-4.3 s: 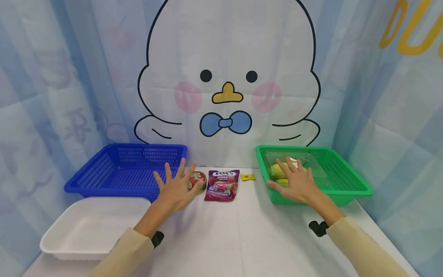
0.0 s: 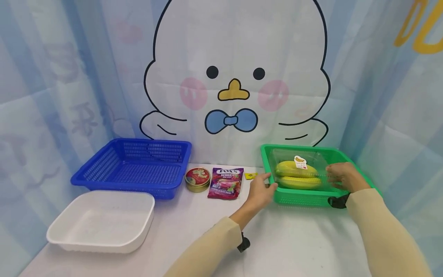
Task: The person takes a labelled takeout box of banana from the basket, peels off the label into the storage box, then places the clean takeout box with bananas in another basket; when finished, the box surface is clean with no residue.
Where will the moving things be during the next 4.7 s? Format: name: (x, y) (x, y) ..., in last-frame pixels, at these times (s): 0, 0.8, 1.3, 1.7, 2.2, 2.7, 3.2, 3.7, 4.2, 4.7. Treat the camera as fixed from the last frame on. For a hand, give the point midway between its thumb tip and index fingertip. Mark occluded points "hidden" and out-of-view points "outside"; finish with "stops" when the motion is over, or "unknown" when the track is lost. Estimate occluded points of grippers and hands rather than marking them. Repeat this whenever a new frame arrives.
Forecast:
clear plastic box of bananas: (299, 172) (300, 159) (288, 158) (270, 160) (249, 168) (237, 183) (229, 203) (229, 212) stops
white banana label sticker: (300, 162) (300, 148) (289, 146) (272, 148) (251, 158) (239, 174) (230, 193) (229, 201) stops
left hand: (274, 177) (265, 154) (259, 146) (242, 147) (220, 157) (207, 173) (198, 191) (197, 200) stops

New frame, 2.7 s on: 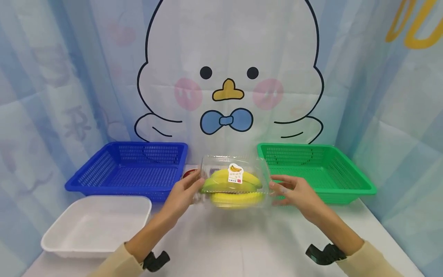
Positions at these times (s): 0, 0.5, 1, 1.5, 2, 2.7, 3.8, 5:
clear plastic box of bananas: (234, 183) (226, 203) (226, 212) stops
white banana label sticker: (235, 174) (227, 193) (227, 201) stops
left hand: (204, 174) (195, 193) (195, 201) (195, 203) (195, 204) (203, 205) (207, 204) (208, 205)
right hand: (269, 181) (261, 199) (261, 208) (262, 210) (261, 210) (260, 208) (234, 194) (225, 194)

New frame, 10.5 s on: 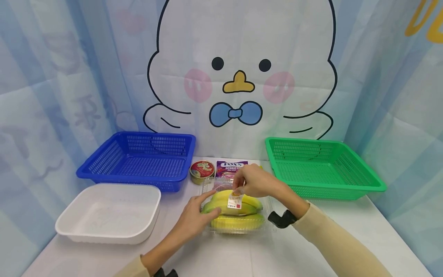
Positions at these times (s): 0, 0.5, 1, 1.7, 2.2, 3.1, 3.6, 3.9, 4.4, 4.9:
right hand: (237, 193) (237, 193) (238, 194) (239, 195) (239, 196) (240, 198) (240, 198) (242, 196) (244, 194) (246, 193)

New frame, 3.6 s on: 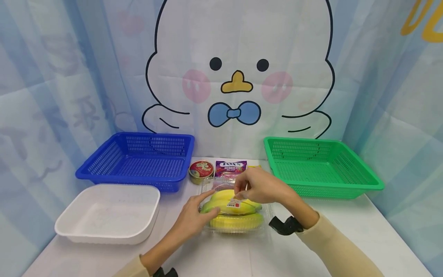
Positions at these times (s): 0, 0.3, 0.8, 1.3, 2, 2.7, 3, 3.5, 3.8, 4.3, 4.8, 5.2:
white banana label sticker: (235, 200) (237, 200) (238, 199) (240, 199) (239, 198) (227, 199) (216, 199) (200, 201) (191, 201) (181, 204) (177, 204) (172, 204)
right hand: (239, 198) (241, 196) (243, 193) (244, 192) (243, 192) (231, 194) (220, 194) (206, 196) (196, 197) (186, 198) (184, 199) (177, 199)

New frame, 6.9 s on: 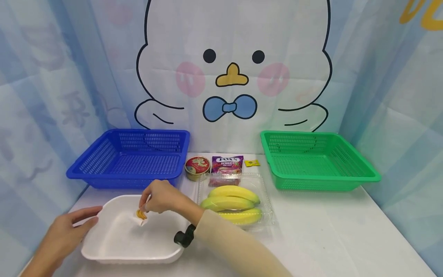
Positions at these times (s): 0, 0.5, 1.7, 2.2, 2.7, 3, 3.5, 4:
white banana label sticker: (140, 217) (139, 227) (140, 226) (128, 224) stops
white plastic tray: (136, 229) (136, 229) (138, 229) (136, 229) (131, 226) (128, 224) (122, 221) (115, 219)
left hand: (102, 210) (102, 210) (102, 211) (102, 211) (96, 208) (92, 206) (84, 205) (77, 197)
right hand: (145, 210) (147, 219) (145, 216) (152, 198) (177, 182) (199, 178) (227, 178) (248, 179)

